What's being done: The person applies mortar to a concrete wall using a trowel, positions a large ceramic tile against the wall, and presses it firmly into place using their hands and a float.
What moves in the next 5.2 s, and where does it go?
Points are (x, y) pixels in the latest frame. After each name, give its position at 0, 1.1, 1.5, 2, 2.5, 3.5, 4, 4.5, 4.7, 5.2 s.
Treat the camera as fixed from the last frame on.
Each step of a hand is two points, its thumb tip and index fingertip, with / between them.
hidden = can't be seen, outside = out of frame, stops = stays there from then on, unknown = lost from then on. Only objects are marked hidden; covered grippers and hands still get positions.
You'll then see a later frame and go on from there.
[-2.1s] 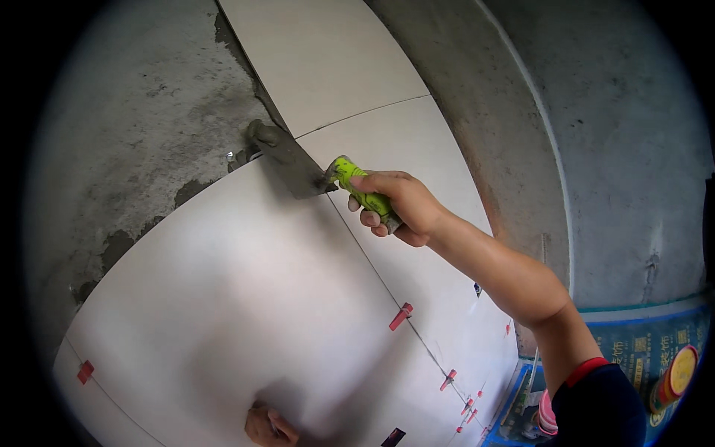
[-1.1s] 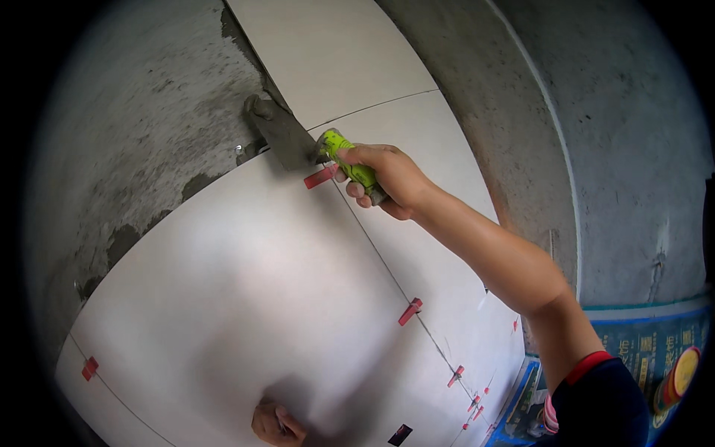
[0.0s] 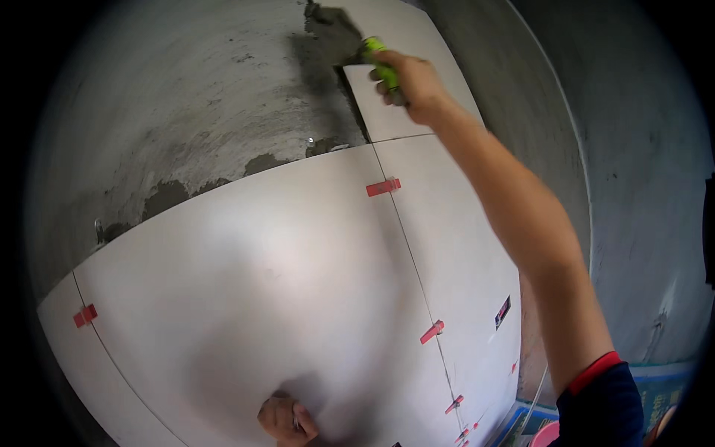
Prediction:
trowel with green handle: (357, 47) (351, 31) (458, 69) (525, 438) hidden hidden hidden hidden hidden hidden
left hand: (295, 404)/(295, 404) (301, 409)/(302, 408) (301, 423)/(304, 429) unknown
right hand: (378, 55)/(371, 63) (363, 34)/(387, 27) (503, 69)/(499, 75) (587, 391)/(578, 398) unknown

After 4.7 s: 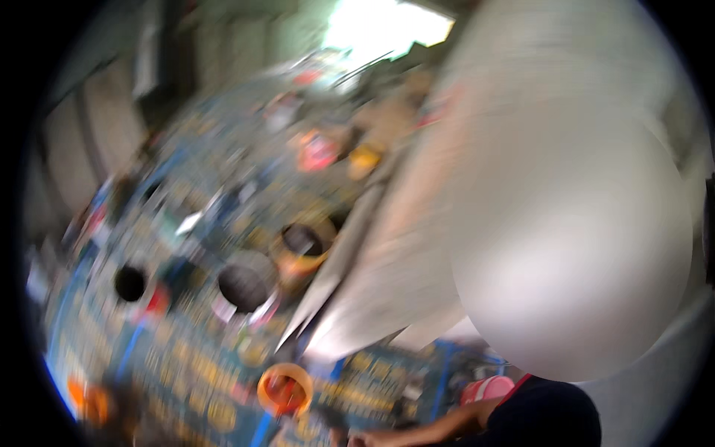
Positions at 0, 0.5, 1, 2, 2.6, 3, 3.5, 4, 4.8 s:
bucket with pink lid: (487, 391) (487, 391) (487, 391) (487, 391) (487, 391) (481, 392) (487, 395) (498, 387) (424, 379)
handful of small tile clips: hidden hidden (480, 371) (398, 424) (419, 441) (451, 434) outside outside outside
left hand: (359, 422)/(367, 429) (473, 357)/(471, 369) (483, 362)/(481, 370) (397, 417)/(397, 423) (416, 434)/(417, 439) (448, 427)/(449, 432) outside outside outside
right hand: (357, 445)/(354, 445) (487, 373)/(482, 373) (505, 377)/(499, 380) (440, 394)/(446, 397) (464, 409)/(464, 407) (487, 402)/(487, 407) (500, 402)/(498, 405) (513, 387)/(509, 392) (441, 394)/(441, 392)

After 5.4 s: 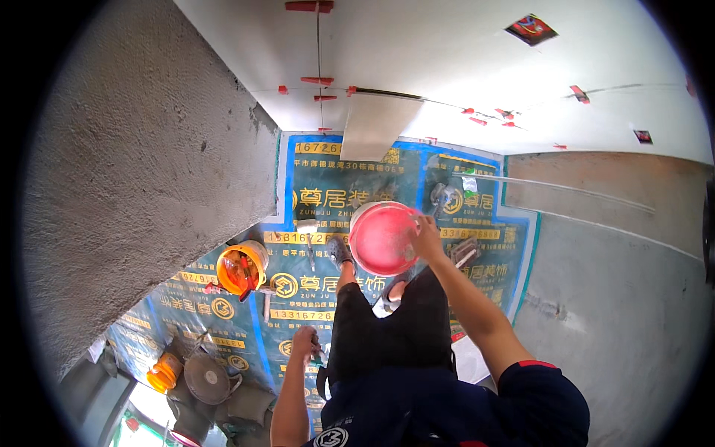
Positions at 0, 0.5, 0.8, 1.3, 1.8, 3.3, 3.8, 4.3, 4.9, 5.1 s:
bucket with pink lid: (384, 237) (420, 236) stops
left hand: (311, 327)/(313, 333) (356, 266)/(356, 277) (470, 212)/(460, 195) (622, 195)/(602, 230) (606, 152)/(599, 202) unknown
right hand: (411, 229)/(415, 217) (467, 246)/(464, 239) (544, 236)/(529, 221) unknown

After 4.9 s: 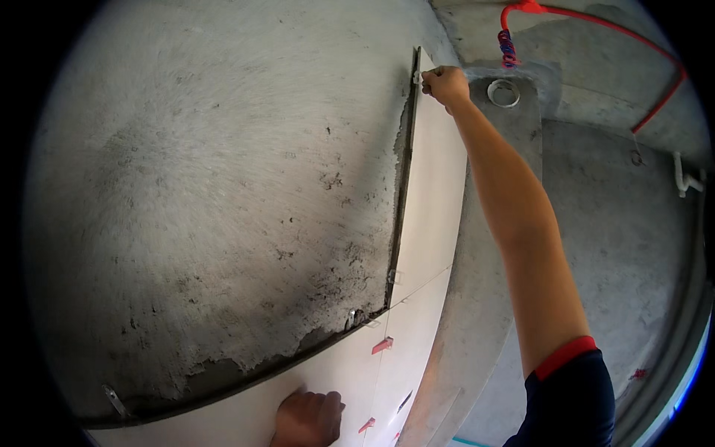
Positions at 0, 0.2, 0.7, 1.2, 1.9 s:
left hand: (340, 404)/(334, 393) (339, 406)/(334, 398) (339, 403)/(334, 394) (388, 429)/(375, 407) outside
right hand: (424, 72)/(425, 81) (424, 81)/(428, 86) (426, 72)/(438, 82) (406, 434)/(392, 418) outside

